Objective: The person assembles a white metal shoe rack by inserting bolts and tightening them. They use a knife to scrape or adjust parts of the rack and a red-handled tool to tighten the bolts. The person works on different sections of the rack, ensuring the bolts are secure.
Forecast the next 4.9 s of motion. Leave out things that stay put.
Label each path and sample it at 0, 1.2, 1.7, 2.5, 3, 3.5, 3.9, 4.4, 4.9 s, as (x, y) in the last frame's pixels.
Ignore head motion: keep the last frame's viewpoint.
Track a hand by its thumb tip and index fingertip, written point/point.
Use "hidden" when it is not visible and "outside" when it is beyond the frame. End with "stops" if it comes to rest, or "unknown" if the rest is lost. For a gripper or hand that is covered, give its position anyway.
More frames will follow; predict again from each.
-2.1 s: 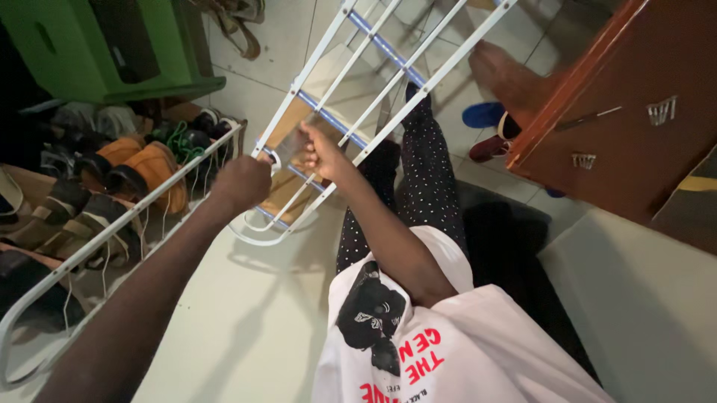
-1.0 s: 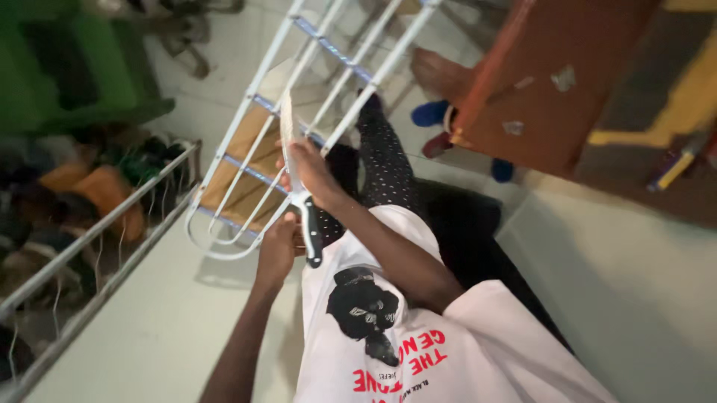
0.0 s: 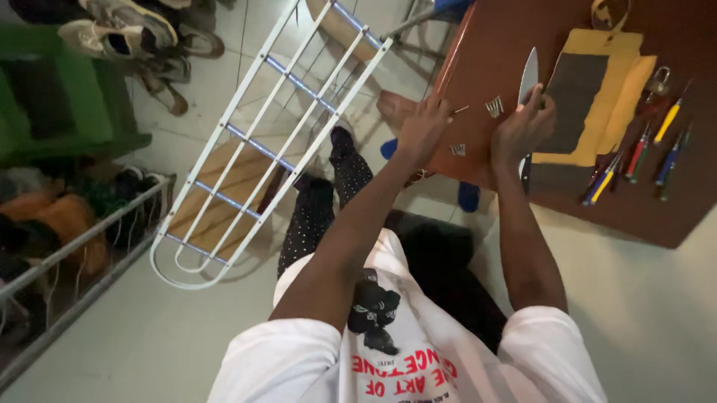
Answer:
kitchen knife with black and white handle: (527, 112) (506, 123) (506, 123) (506, 123) (506, 123) hidden hidden hidden hidden
red-handled pliers: hidden hidden hidden (289, 245) (267, 245) (245, 228) (246, 215) (249, 206) (249, 194)
small thin screwdriver: (456, 112) (242, 237) (248, 238) (234, 257) hidden hidden hidden hidden hidden
left hand: (451, 120)/(444, 104) (256, 237)/(255, 245) (265, 234)/(266, 242) (274, 254)/(272, 259) (282, 269)/(279, 265) (224, 241)/(236, 246) (232, 221)/(235, 226) (240, 209)/(233, 208) (246, 204)/(239, 204)
right hand: (523, 105)/(541, 84) outside unknown

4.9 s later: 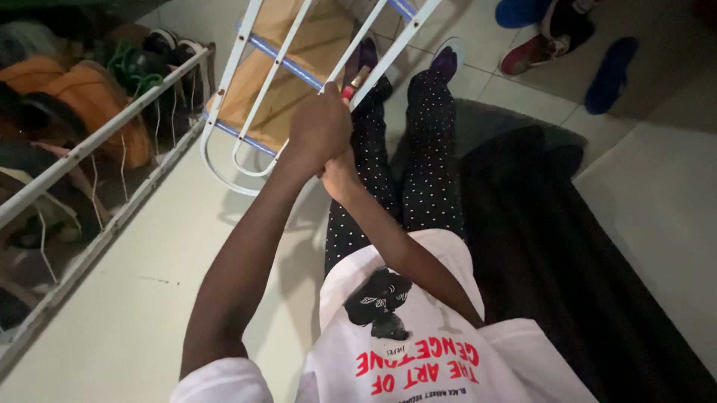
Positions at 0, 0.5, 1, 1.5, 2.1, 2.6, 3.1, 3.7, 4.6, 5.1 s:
red-handled pliers: (348, 92) (343, 97) (333, 103) (331, 101) (328, 104) (326, 104) (325, 106) (324, 105) (310, 107) (304, 108)
left hand: (345, 107)/(335, 106) (333, 128)/(330, 115) (329, 124)/(323, 111) (320, 124)/(319, 115) (319, 127)/(317, 118) (317, 127)/(312, 120) (315, 129)/(312, 114) (312, 134)/(308, 122) (303, 132)/(299, 123) (295, 133)/(294, 130)
right hand: (321, 137)/(320, 133) (312, 134)/(309, 135) (384, 130)/(371, 137) (374, 94)/(360, 98) (375, 95)/(357, 98) (372, 98)/(353, 100) (364, 95)/(363, 109) (362, 93)/(372, 111) (466, 90)/(473, 79) unknown

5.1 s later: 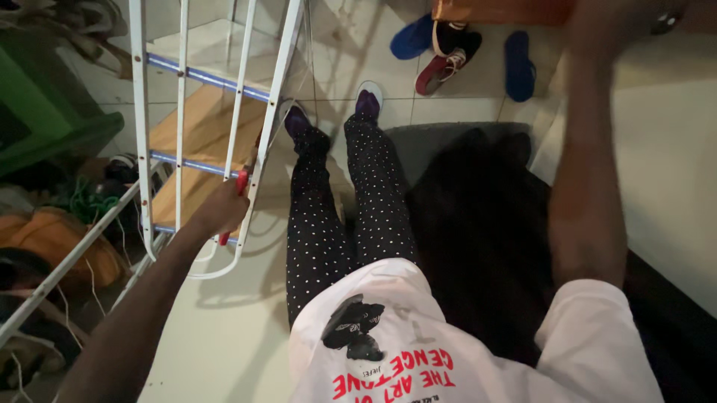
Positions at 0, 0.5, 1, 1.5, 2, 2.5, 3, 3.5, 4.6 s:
red-handled pliers: (244, 177) (250, 170) (245, 167) stops
left hand: (242, 200)/(243, 198) (247, 193)/(246, 190) (244, 193)/(241, 189) (242, 190)/(240, 186) (243, 190)/(241, 186) (243, 191)/(240, 186) (242, 189)/(242, 188) (244, 188)/(241, 183) (243, 189)/(238, 181)

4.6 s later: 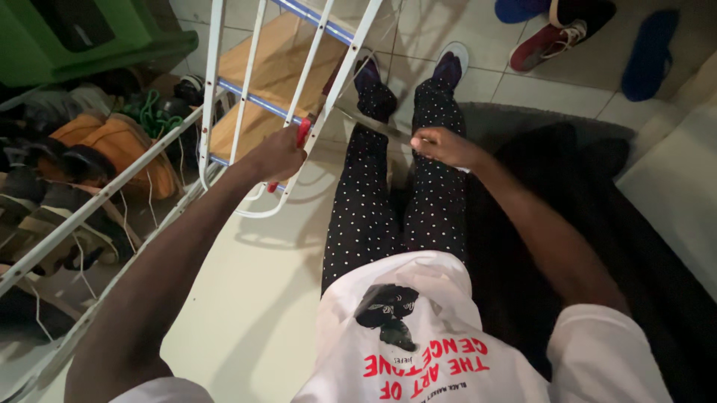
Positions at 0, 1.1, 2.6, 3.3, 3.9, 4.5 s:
kitchen knife with black and white handle: (390, 132) (390, 127) (380, 125) (373, 119) stops
red-handled pliers: (305, 125) (310, 125) (313, 126) (315, 123) (315, 124) (320, 126)
left hand: (300, 152)/(297, 143) (305, 151)/(300, 143) (310, 150)/(304, 142) (309, 149)/(304, 142) (313, 149)/(307, 142) (316, 151)/(311, 143)
right hand: (412, 141)/(419, 152) (402, 140)/(419, 138) (386, 132)/(396, 132) (378, 128)/(385, 133) (369, 123)/(386, 121) (369, 121)/(383, 121)

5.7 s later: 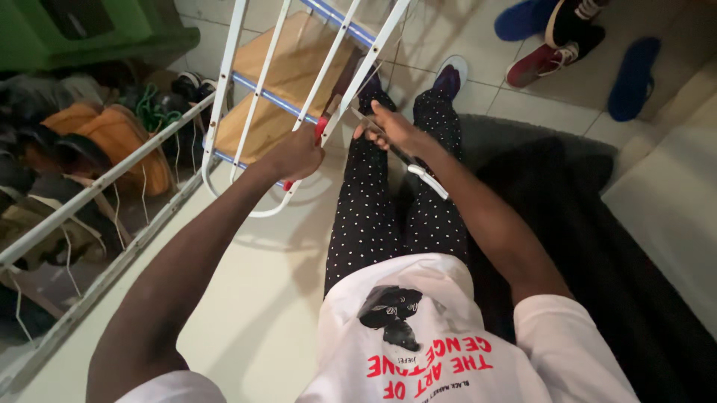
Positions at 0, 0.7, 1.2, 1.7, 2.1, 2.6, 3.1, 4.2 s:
kitchen knife with black and white handle: (398, 153) (397, 170) (395, 167) (399, 149) (404, 144) (407, 141) stops
right hand: (373, 106)/(359, 137) (369, 107)/(352, 146) (393, 150)/(385, 138) (421, 184)/(420, 185) (423, 169)/(438, 160) (434, 166)/(443, 160) (440, 163)/(447, 153) (440, 167)/(446, 156)

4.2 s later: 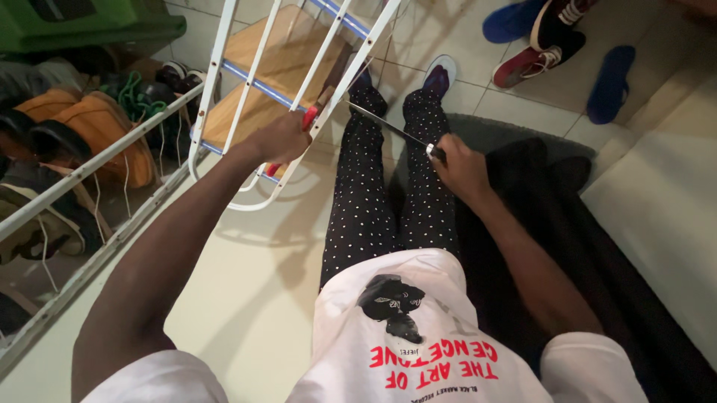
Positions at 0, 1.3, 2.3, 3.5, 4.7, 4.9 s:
kitchen knife with black and white handle: (403, 135) (402, 137) (489, 112) (388, 70) outside outside
red-handled pliers: (310, 114) (315, 116) (334, 152) (350, 208) (420, 198) (418, 199)
left hand: (303, 138)/(300, 139) (307, 139)/(304, 132) (327, 190)/(334, 176) (345, 233)/(360, 212) (406, 240)/(422, 227) (412, 233)/(423, 222)
right hand: (433, 157)/(439, 146) (437, 155)/(438, 153) (441, 152)/(435, 150) (377, 140)/(376, 138) (696, 3)/(701, 5) (681, 54)/(662, 63)

